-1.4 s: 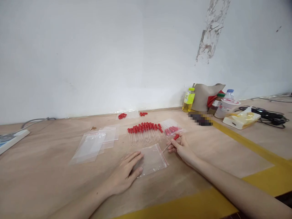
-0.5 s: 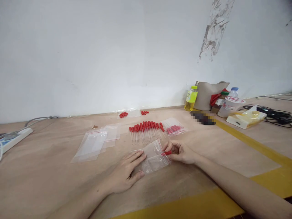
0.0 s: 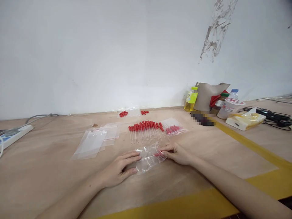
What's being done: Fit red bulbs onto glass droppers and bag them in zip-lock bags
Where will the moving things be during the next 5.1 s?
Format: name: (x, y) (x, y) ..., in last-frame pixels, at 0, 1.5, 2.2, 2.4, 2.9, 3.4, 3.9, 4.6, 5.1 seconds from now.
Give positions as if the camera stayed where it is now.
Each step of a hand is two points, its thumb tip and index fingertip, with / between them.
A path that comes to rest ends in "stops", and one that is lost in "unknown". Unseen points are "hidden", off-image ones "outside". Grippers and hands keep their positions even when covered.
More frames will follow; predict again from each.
glass dropper with red bulb: hidden (168, 137) (150, 155) (149, 154) (148, 158) (148, 158) (148, 158) hidden hidden
glass dropper with red bulb: hidden hidden hidden hidden hidden (162, 124) (168, 139) (149, 155) (146, 155)
left hand: (137, 170)/(143, 157) (135, 169)/(142, 158) (135, 168)/(140, 152) (135, 168)/(140, 153) (133, 166)/(140, 157) (132, 169)/(139, 158) (133, 170)/(139, 155) (133, 170)/(138, 152) (133, 170)/(140, 160)
right hand: (161, 154)/(159, 157) (168, 132)/(172, 130) (160, 153)/(158, 149) (158, 153)/(160, 151) (165, 129)/(165, 129) (160, 122)/(161, 120) (169, 136)/(171, 130) (158, 153)/(156, 149) (160, 129)/(162, 130)

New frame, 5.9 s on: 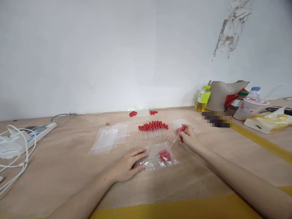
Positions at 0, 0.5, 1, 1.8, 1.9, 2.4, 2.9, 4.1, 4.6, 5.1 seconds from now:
glass dropper with red bulb: (178, 136) (184, 137) (166, 146) (161, 149) (159, 150) (157, 150) hidden hidden hidden hidden
glass dropper with red bulb: hidden hidden hidden hidden hidden hidden (169, 131) (176, 139) (174, 141) (164, 146)
right hand: (179, 133)/(182, 126) (184, 134)/(190, 128) (173, 143)/(174, 141) (168, 146)/(169, 146) (167, 147)/(168, 146) (166, 146)/(165, 149) (172, 132)/(172, 129) (177, 134)/(179, 134) (177, 137)/(178, 138) (169, 144)/(169, 144)

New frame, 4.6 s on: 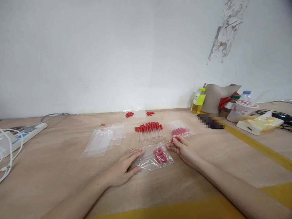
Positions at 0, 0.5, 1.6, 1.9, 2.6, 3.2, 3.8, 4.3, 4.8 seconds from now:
clear zip-lock bag: (154, 157) (152, 158) (152, 157) (152, 156) (154, 155) (153, 155) (155, 155) (157, 156) (161, 160)
glass dropper with red bulb: (170, 142) (160, 147) (156, 149) (154, 149) (153, 150) hidden hidden hidden hidden
right hand: (173, 138)/(174, 139) (165, 146)/(165, 145) (162, 144)/(165, 146) (159, 151)/(162, 147) (164, 141)/(163, 147) (161, 153)/(157, 151) (162, 153)/(166, 151) (164, 141)/(168, 145) (169, 147)/(174, 149)

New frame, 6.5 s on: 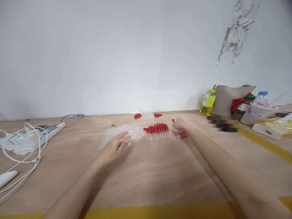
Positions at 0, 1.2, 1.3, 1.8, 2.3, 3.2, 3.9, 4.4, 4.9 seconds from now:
clear zip-lock bag: (128, 136) (160, 155) (160, 154) (161, 158) stops
glass dropper with red bulb: (174, 126) (172, 153) (171, 153) (166, 157) (162, 160) stops
glass dropper with red bulb: hidden hidden hidden hidden hidden (173, 128) (171, 150) (168, 153) (161, 157)
left hand: (128, 141)/(131, 137) (149, 164)/(152, 150) (150, 164)/(153, 150) (148, 165)/(151, 152) (149, 166)/(153, 156) (146, 164)/(153, 158) (146, 164)/(152, 151) (147, 164)/(153, 152) (147, 164)/(154, 156)
right hand: (172, 126)/(172, 123) (179, 152)/(181, 147) (178, 153)/(181, 147) (175, 157)/(176, 152) (173, 150)/(174, 154) (171, 127)/(172, 121) (177, 144)/(179, 141) (176, 155)/(175, 149) (172, 157)/(175, 158)

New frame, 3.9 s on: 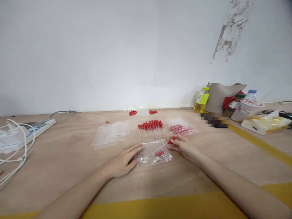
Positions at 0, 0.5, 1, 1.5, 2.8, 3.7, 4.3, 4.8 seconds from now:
glass dropper with red bulb: (164, 145) (161, 149) (154, 154) stops
glass dropper with red bulb: hidden hidden hidden (163, 129) (165, 146) (152, 148) stops
left hand: (139, 160)/(145, 147) (139, 160)/(146, 148) (139, 160)/(147, 152) (139, 161)/(147, 154) (139, 160)/(145, 147) (140, 160)/(147, 154) (140, 161)/(147, 152) unknown
right hand: (170, 140)/(172, 138) (169, 150)/(168, 145) (165, 152)/(168, 154) (161, 126)/(164, 121) (169, 148)/(171, 145) (170, 141)/(171, 139) unknown

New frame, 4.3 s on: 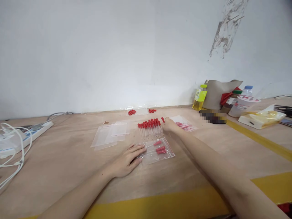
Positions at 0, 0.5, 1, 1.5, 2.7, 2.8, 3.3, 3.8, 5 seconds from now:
glass dropper with red bulb: hidden (175, 135) (175, 135) (162, 145) (154, 148) (154, 148) (154, 148) (154, 148) hidden
glass dropper with red bulb: hidden hidden hidden hidden (159, 124) (160, 122) (180, 132) (180, 133) (157, 149)

